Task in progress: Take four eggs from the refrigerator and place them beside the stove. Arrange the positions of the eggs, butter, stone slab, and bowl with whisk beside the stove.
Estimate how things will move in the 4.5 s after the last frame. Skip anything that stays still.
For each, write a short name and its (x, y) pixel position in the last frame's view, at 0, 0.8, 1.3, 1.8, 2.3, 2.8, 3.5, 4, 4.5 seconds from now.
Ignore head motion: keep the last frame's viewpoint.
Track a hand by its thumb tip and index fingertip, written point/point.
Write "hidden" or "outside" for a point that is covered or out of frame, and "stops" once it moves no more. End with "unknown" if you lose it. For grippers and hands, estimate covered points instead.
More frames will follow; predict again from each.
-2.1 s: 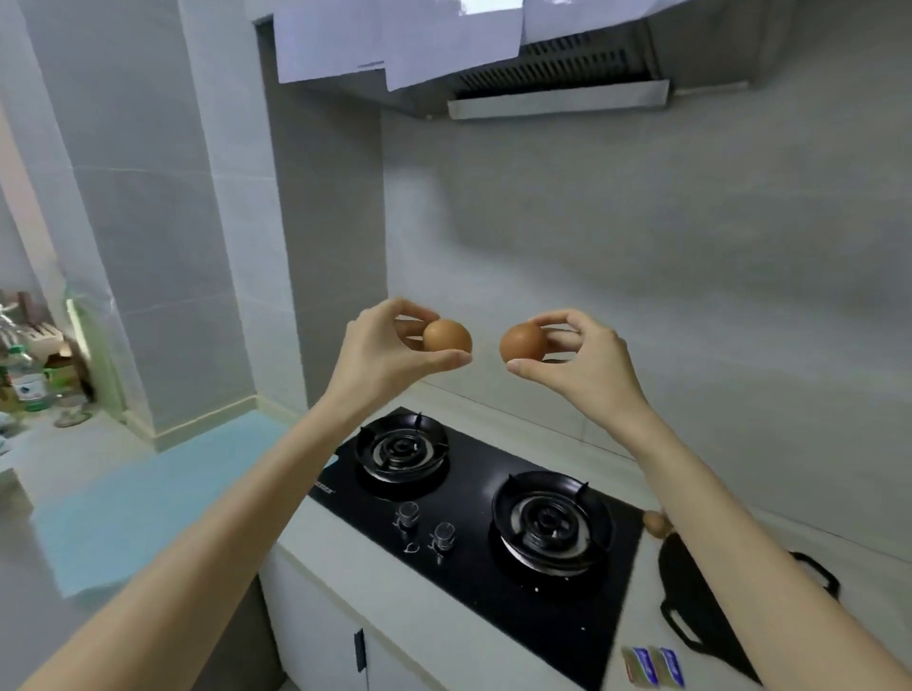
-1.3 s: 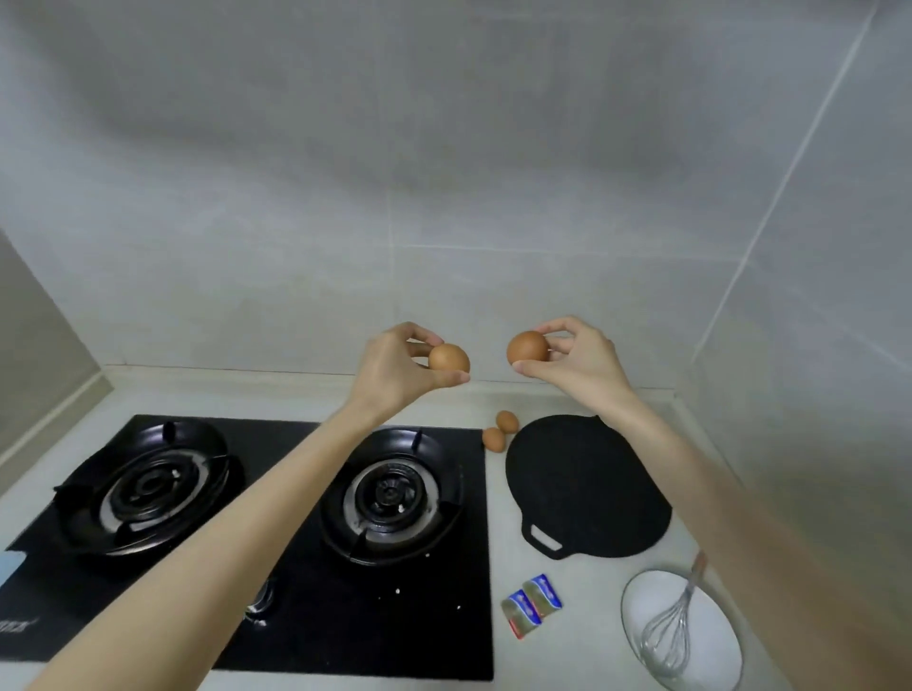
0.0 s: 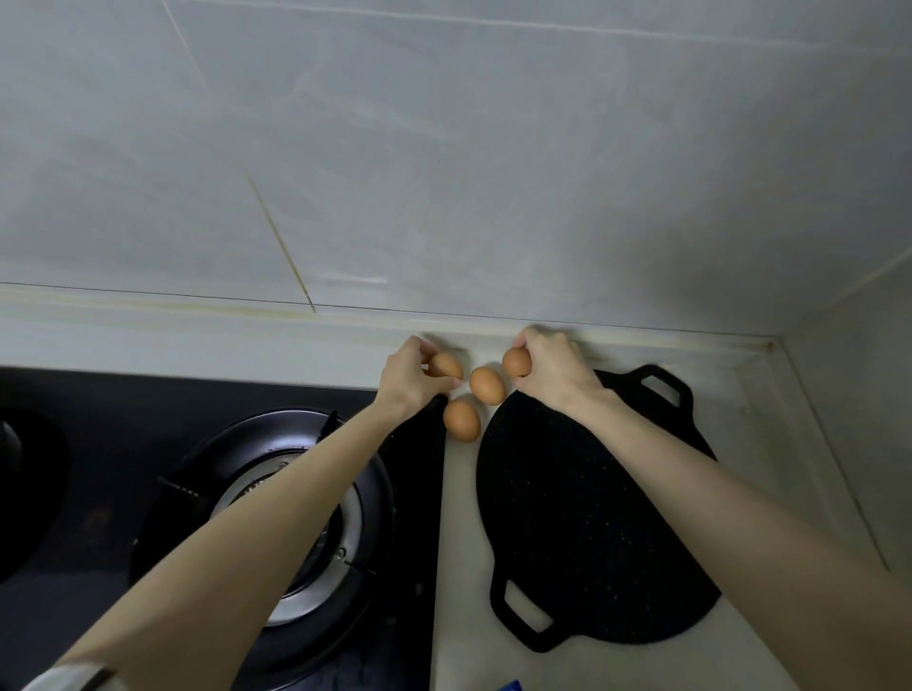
brown egg: (445, 368) (432, 375) stops
brown egg: (517, 362) (494, 364) stops
left hand: (458, 385)/(432, 358) (448, 388)/(428, 355) (443, 370)/(427, 337) (304, 436)/(302, 382) unknown
right hand: (524, 375)/(519, 351) (512, 376)/(499, 345) (513, 354)/(502, 331) (441, 417)/(410, 371) unknown

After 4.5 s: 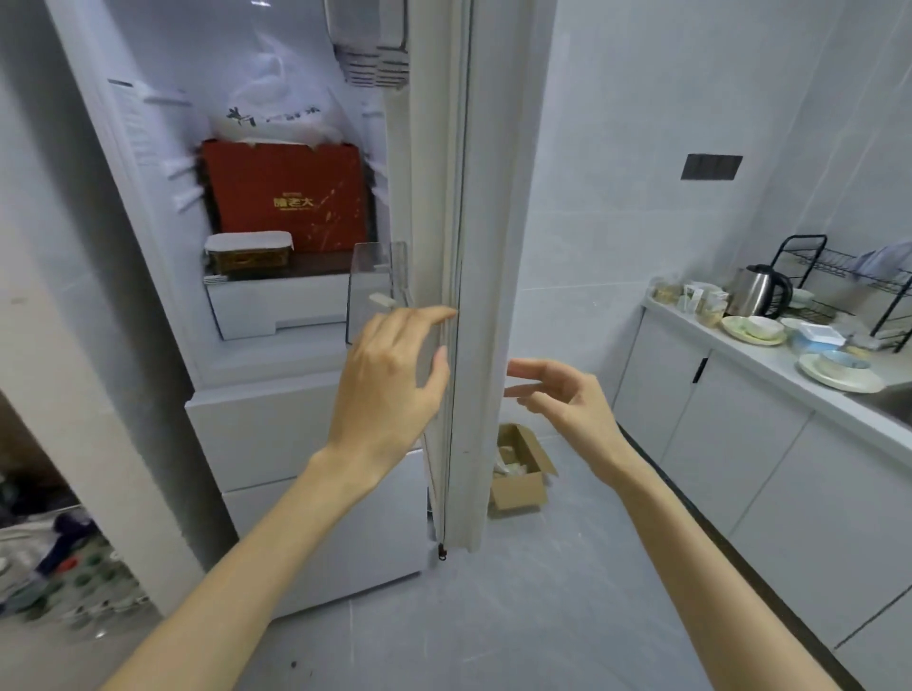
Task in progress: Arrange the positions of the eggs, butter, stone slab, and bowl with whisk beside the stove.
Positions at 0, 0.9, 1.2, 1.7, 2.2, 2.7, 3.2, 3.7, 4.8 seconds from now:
white refrigerator door: (470, 256) (249, 214) (251, 197) (272, 188) (267, 200) (267, 200) hidden hidden hidden
left hand: (440, 348)/(446, 305) (261, 351)/(244, 285) (244, 320)/(224, 259) (242, 286)/(220, 235) (280, 268)/(282, 247) (428, 298)/(444, 276) (655, 432)/(703, 411) unknown
right hand: (534, 402)/(506, 367) (336, 326)/(326, 295) (316, 304)/(303, 264) (325, 292)/(303, 259) (337, 274)/(331, 250) (474, 320)/(480, 295) (693, 527)/(737, 491) unknown

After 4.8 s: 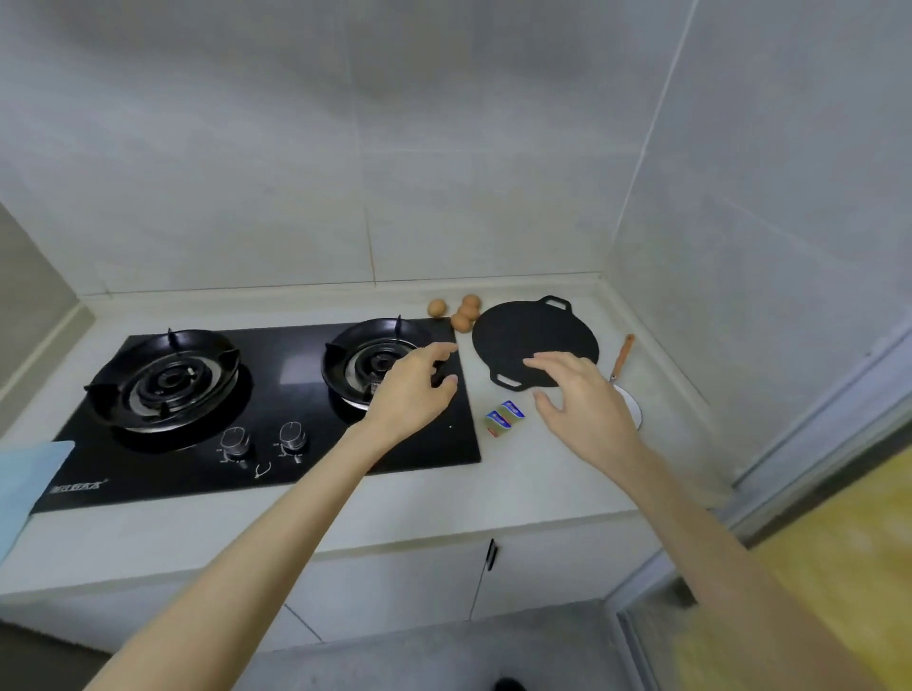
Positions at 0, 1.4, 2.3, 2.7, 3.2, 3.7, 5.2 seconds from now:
round black stone slab with handles: (536, 341) (537, 338) (561, 333) stops
white bowl with whisk: (627, 409) (627, 409) (627, 409) (627, 409) (601, 406) (641, 398) (663, 394)
left hand: (453, 375)/(455, 340) (494, 363)/(479, 356) (517, 346)/(507, 343) (534, 350)/(533, 343) (569, 409)/(580, 394) (613, 408)/(612, 393) (508, 422)/(486, 399)
right hand: (539, 389)/(527, 359) (541, 375)/(521, 362) (556, 366)/(542, 356) (587, 346)/(570, 334) (624, 398)/(604, 373) (660, 390)/(643, 367) (550, 402)/(529, 383)

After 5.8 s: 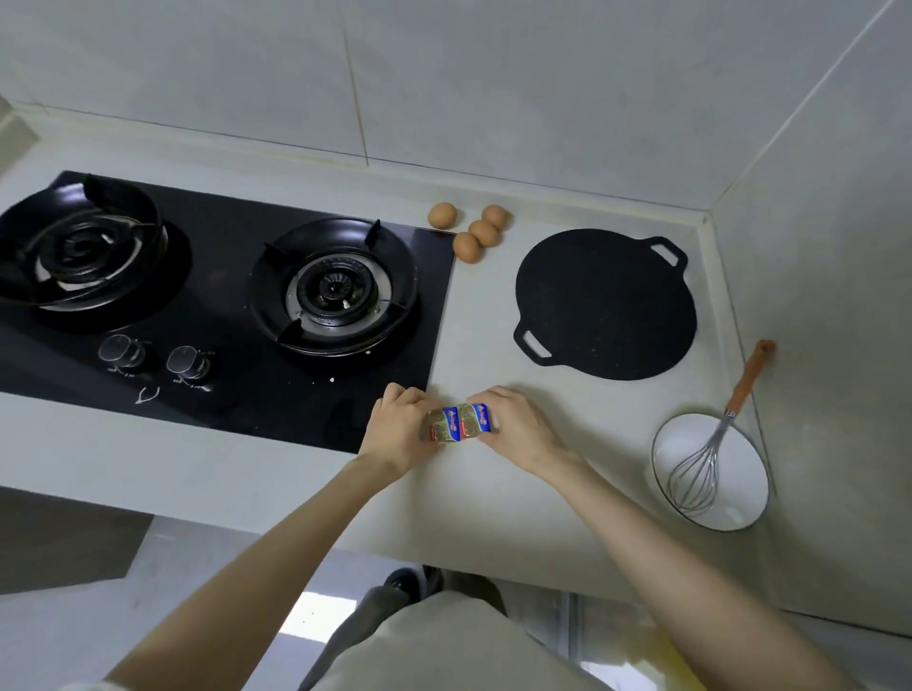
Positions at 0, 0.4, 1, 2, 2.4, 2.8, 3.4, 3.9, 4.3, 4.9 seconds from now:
brown egg: (443, 217) (443, 217) (443, 217) (443, 217) (443, 217) (448, 214) (464, 201) (466, 276) (465, 309) (463, 308)
brown egg: (484, 232) (484, 232) (484, 232) (484, 232) (484, 232) (481, 230) (505, 222) (505, 282) (498, 308) (497, 308)
small butter packet: (443, 425) (431, 456) (421, 478) stops
small butter packet: (475, 419) (467, 464) (452, 482) stops
left hand: (442, 436)/(445, 402) (427, 468)/(438, 434) (415, 496)/(428, 453) (439, 245)/(440, 222) (437, 212)/(428, 188) (453, 226)/(444, 205) (469, 215)/(462, 195) (471, 292)/(467, 269) (470, 313)/(467, 296) (470, 314)/(466, 288)
right hand: (486, 429)/(471, 404) (470, 478)/(462, 451) (450, 501)/(445, 469) (499, 276)/(497, 256) (478, 236)/(472, 225) (485, 238)/(477, 217) (499, 231)/(505, 210) (499, 293)/(504, 272) (492, 317)/(496, 299) (492, 318)/(494, 300)

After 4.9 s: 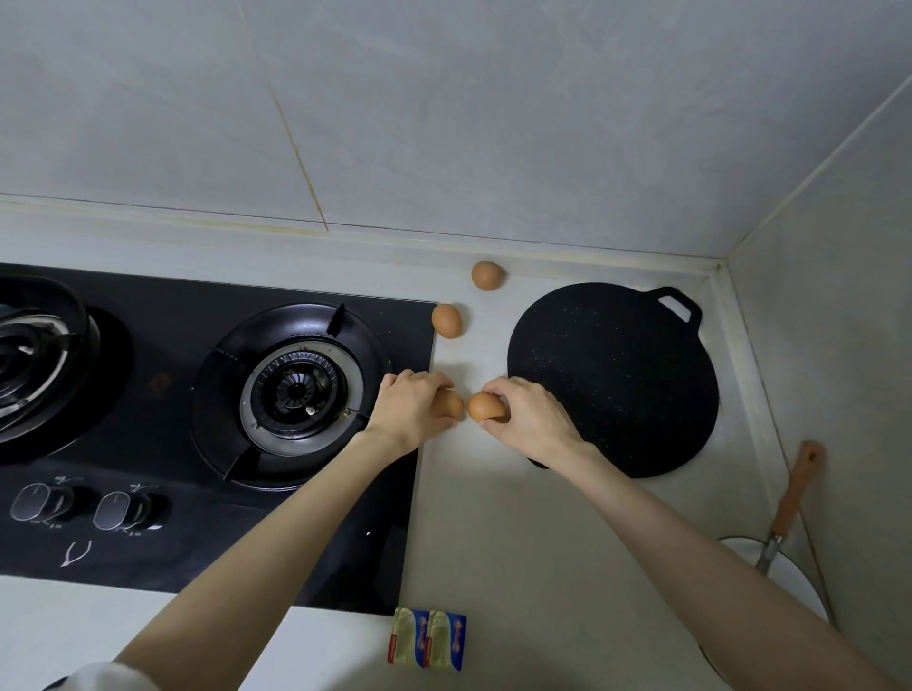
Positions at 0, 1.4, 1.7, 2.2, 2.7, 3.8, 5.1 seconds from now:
brown egg: (487, 275) (480, 276) (487, 271) (501, 355) (496, 428) (481, 425) (485, 423)
brown egg: (487, 406) (484, 399) (484, 399) (484, 399) (484, 399) (484, 399) (480, 388)
brown egg: (449, 321) (449, 321) (453, 313) (444, 370) (446, 434) stops
left hand: (456, 413)/(450, 377) (449, 336)/(457, 308) (456, 331)/(458, 299) (455, 391)/(439, 349) (458, 442)/(437, 412) (449, 438)/(421, 425) (454, 438)/(436, 380)
right hand: (482, 417)/(483, 391) (475, 284)/(477, 265) (479, 278)/(487, 257) (494, 376)/(502, 338) (489, 451)/(495, 416) (477, 440)/(479, 413) (476, 395)/(474, 370)

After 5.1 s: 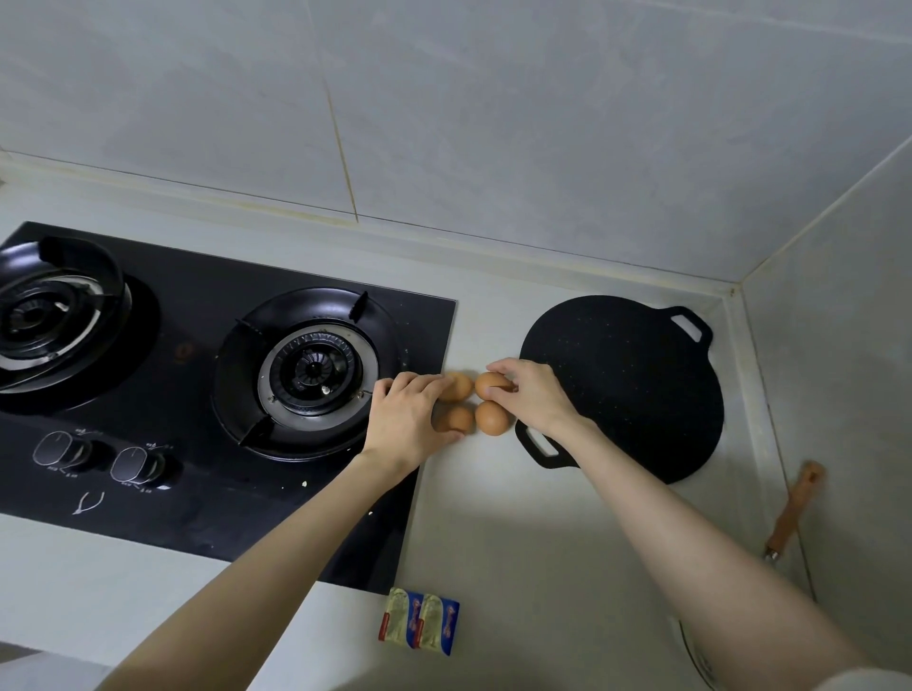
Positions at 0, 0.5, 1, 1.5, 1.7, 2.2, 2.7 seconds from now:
small butter packet: (400, 618) (400, 618) (400, 618) (400, 618) (400, 618) (401, 618) (428, 591)
small butter packet: (437, 624) (437, 624) (437, 624) (437, 624) (437, 624) (437, 624) (467, 596)
left hand: (462, 428)/(450, 371) (465, 417)/(452, 371) (420, 398)/(421, 356) (362, 527)/(377, 468) (357, 609)/(376, 541) (386, 660)/(410, 583) (426, 615)/(432, 569)
right hand: (487, 390)/(487, 367) (499, 386)/(497, 359) (518, 399)/(510, 359) (484, 555)/(477, 506) (452, 646)/(451, 585) (436, 674)/(444, 607) (470, 632)/(463, 597)

